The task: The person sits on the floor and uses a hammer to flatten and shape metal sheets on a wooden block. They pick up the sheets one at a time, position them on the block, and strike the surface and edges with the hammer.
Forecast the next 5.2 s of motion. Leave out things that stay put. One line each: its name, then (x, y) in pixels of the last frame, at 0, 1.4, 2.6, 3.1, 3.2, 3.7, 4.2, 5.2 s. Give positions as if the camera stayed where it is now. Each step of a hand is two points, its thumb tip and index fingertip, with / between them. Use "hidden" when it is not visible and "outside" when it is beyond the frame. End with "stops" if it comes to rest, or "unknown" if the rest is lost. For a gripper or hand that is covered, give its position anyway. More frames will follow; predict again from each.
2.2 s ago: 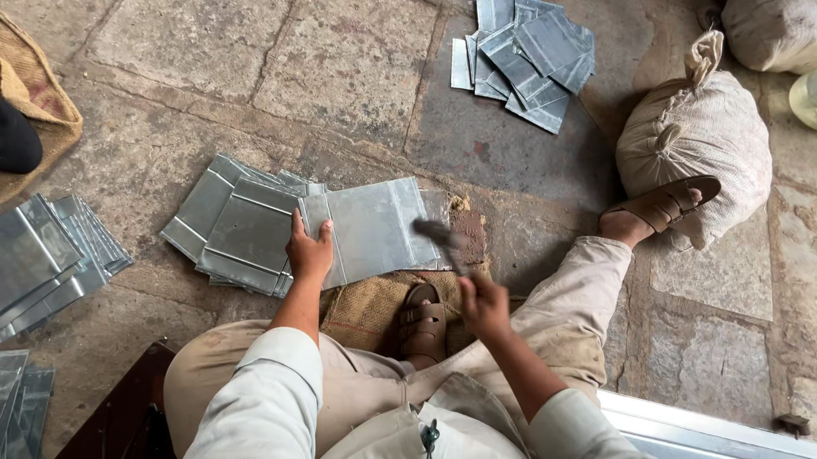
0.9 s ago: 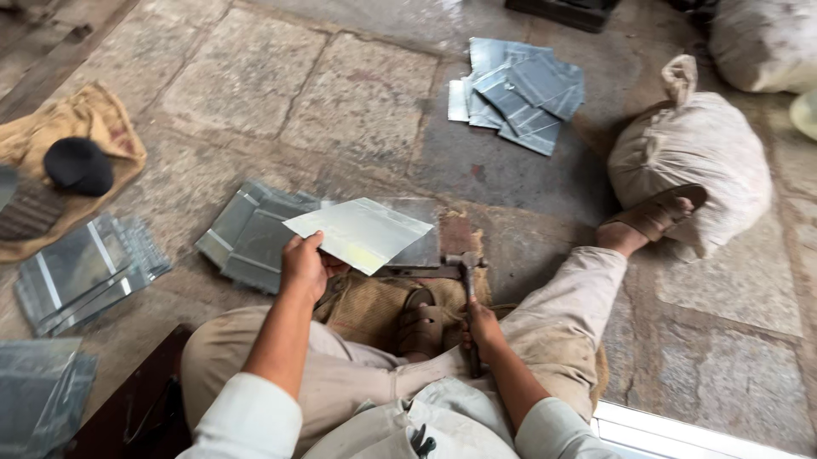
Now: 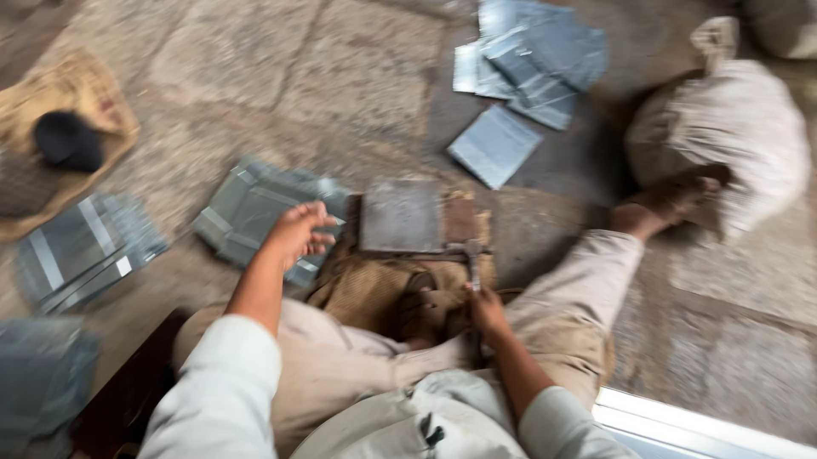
hammer: (475, 278) (481, 286) (612, 255) (462, 208) (489, 193) (451, 205) (440, 218) (444, 222)
ridged metal sheet with small hole: (262, 219) (261, 219) (344, 224) (338, 220) (339, 220) (341, 214) stops
left hand: (326, 213)/(326, 208) (237, 235)/(233, 247) (309, 223)/(296, 222) (320, 220)/(292, 219) (321, 219)/(294, 218) (319, 216)/(291, 213) (319, 214)/(290, 211) (323, 214)/(298, 211)
right hand: (467, 283)/(465, 295) (473, 281)/(466, 289) (538, 254)/(548, 247) (462, 233)/(463, 240) (480, 221)/(474, 226) (454, 228)/(453, 242) (442, 231)/(446, 248) (438, 233)/(437, 241)

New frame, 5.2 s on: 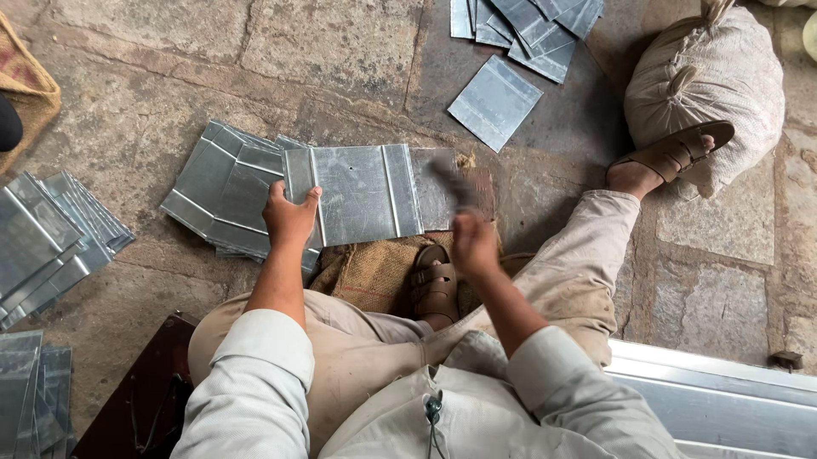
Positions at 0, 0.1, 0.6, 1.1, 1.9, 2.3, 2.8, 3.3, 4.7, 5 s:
hammer: (462, 199) (442, 210) (464, 200) (515, 180) (436, 204) (488, 188) (503, 161) (499, 145) (445, 189) (583, 104)
ridged metal sheet with small hole: (352, 194) (354, 199) (355, 199) (355, 203) (354, 207) (357, 206) (358, 210) (359, 210) (363, 212) (368, 212)
left hand: (319, 192)/(287, 188) (320, 193)/(286, 188) (322, 194)/(288, 189) (323, 196)/(290, 192) (322, 198)/(287, 191) (324, 199)/(290, 191) (326, 199)/(290, 192) (327, 200)/(292, 193) (332, 207)/(294, 196) (343, 211)/(295, 185)
right hand: (459, 212)/(452, 219) (451, 210)/(452, 223) (461, 213)/(455, 230) (497, 205)/(476, 207) (449, 209)/(451, 225) (481, 208)/(467, 211) (497, 192)/(477, 196) (495, 178)/(476, 192) (448, 194)/(448, 221) (544, 160)/(512, 172)

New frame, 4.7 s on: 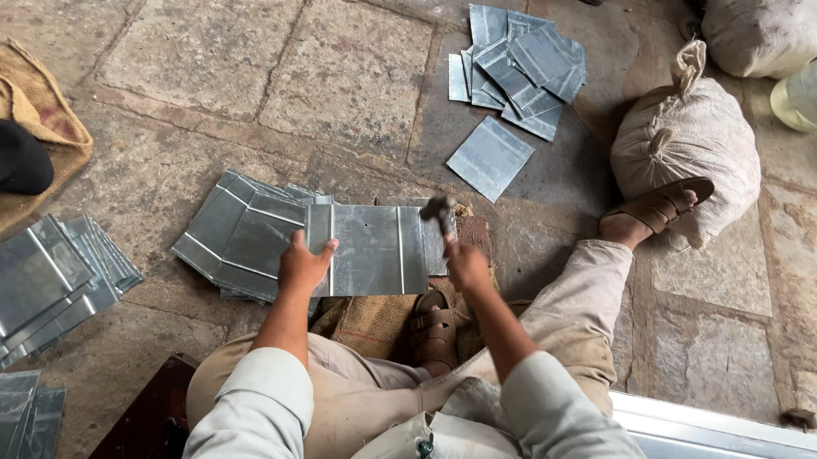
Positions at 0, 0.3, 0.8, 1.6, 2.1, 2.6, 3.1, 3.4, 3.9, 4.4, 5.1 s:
hammer: (446, 227) (569, 150) (443, 196) (480, 141) (446, 165) (443, 173) (423, 228) (501, 148) (463, 145) (434, 194) (481, 153)
right hand: (448, 232)/(449, 257) (535, 199)/(507, 210) (455, 218)/(448, 239) (489, 183)/(470, 197) (461, 194)/(451, 210) (463, 199)/(456, 215) (432, 234)/(434, 255) (502, 201)/(478, 202) (475, 187)/(460, 196) (450, 219)/(449, 239) (486, 201)/(477, 198)

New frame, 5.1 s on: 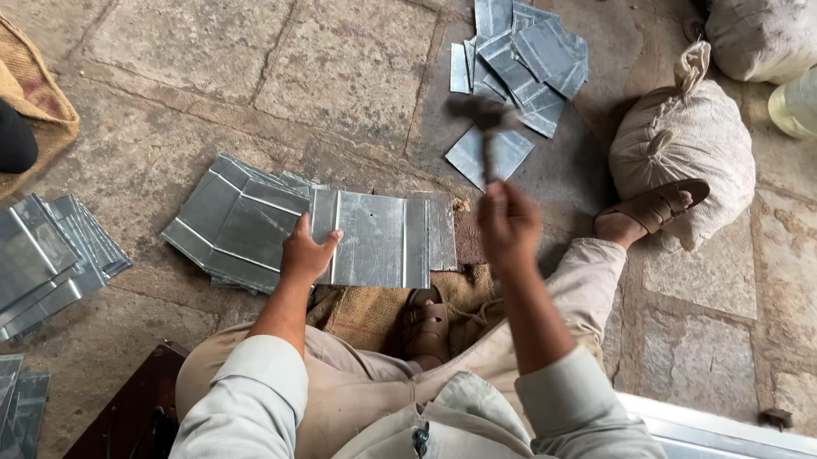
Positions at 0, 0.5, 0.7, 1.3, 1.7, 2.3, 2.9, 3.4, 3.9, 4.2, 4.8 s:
hammer: (488, 143) (441, 203) (535, 138) (532, 135) (428, 212) (439, 214) (435, 208) (429, 241) (477, 225) (468, 166) (460, 177)
ridged metal sheet with small hole: (370, 238) (369, 234) (370, 234) (367, 230) (369, 232) (367, 229) (366, 227) (369, 228) (364, 221) stops
left hand: (341, 232)/(302, 212) (339, 229)/(300, 210) (339, 228)/(301, 210) (338, 224)/(298, 209) (331, 221)/(299, 208) (326, 220)/(299, 209) (322, 219)/(297, 210) (324, 217)/(299, 207) (320, 217)/(297, 209) stops
right hand: (490, 192)/(481, 189) (451, 232)/(451, 227) (516, 201)/(506, 186) (512, 203)/(503, 194) (441, 241)/(443, 236) (444, 242)/(447, 244) (448, 239)/(447, 235) (440, 260)/(444, 260) (473, 243)/(461, 241) (480, 214)/(475, 208) (471, 222)/(466, 220)

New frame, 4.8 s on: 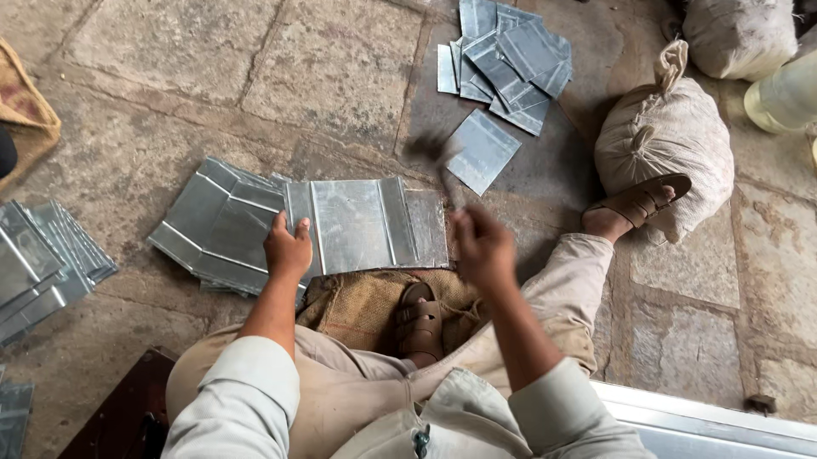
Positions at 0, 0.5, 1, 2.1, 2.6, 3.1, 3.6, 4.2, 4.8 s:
hammer: (448, 179) (426, 230) (415, 257) (545, 223) (509, 175) (439, 220) (416, 262) (417, 250) (441, 274)
ridged metal sheet with small hole: (351, 224) (351, 225) (351, 223) (347, 223) (342, 219) (341, 220) (340, 218) (335, 220) (329, 216)
left hand: (306, 219)/(287, 214) (303, 214)/(282, 208) (304, 215)/(286, 210) (297, 217)/(278, 212) (289, 215)/(277, 212) (289, 216)/(277, 214) (303, 217)/(277, 212) (297, 219)/(280, 217) (289, 217)/(268, 212)
right hand: (460, 222)/(455, 221) (435, 252)/(438, 255) (424, 274)/(424, 274) (515, 270)/(498, 255) (499, 237)/(484, 228) (453, 254)/(450, 247) (430, 285)/(432, 280) (434, 283)/(437, 277) (450, 288)/(442, 300)

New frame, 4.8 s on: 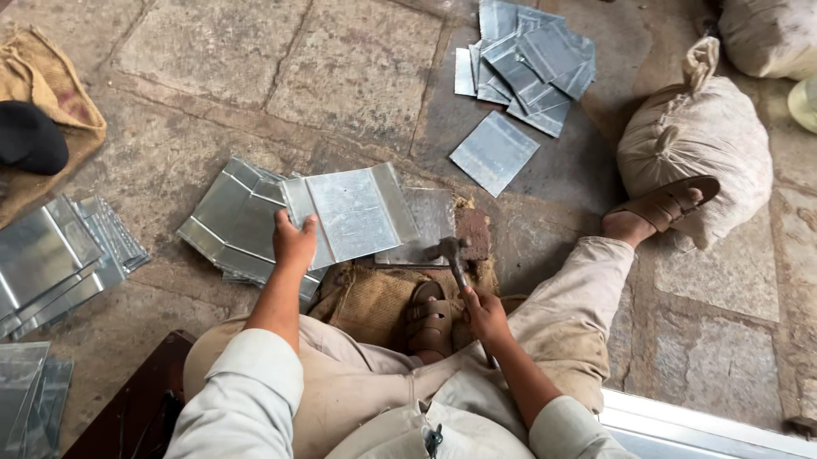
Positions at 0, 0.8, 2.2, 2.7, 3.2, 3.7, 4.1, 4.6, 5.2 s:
hammer: (458, 273) (475, 276) (451, 255) (457, 259) (538, 251) (603, 234) (465, 228) (436, 259) (430, 255)
ridged metal sheet with small hole: (350, 214) (378, 227) stops
left hand: (312, 214)/(293, 210) (314, 236)/(306, 206) (348, 222)/(318, 222) (349, 224)/(312, 213) (348, 223)/(311, 211) (350, 224)/(317, 209) (347, 224)/(315, 207) (356, 224)/(301, 204) (352, 226)/(308, 211)
right hand: (467, 286)/(459, 298) (476, 287)/(468, 299) (456, 273)/(455, 273) (448, 274)/(450, 261) (516, 264)/(516, 251) (565, 261)/(561, 234) (470, 252)/(466, 255) (444, 268)/(446, 261) (440, 265)/(442, 260)

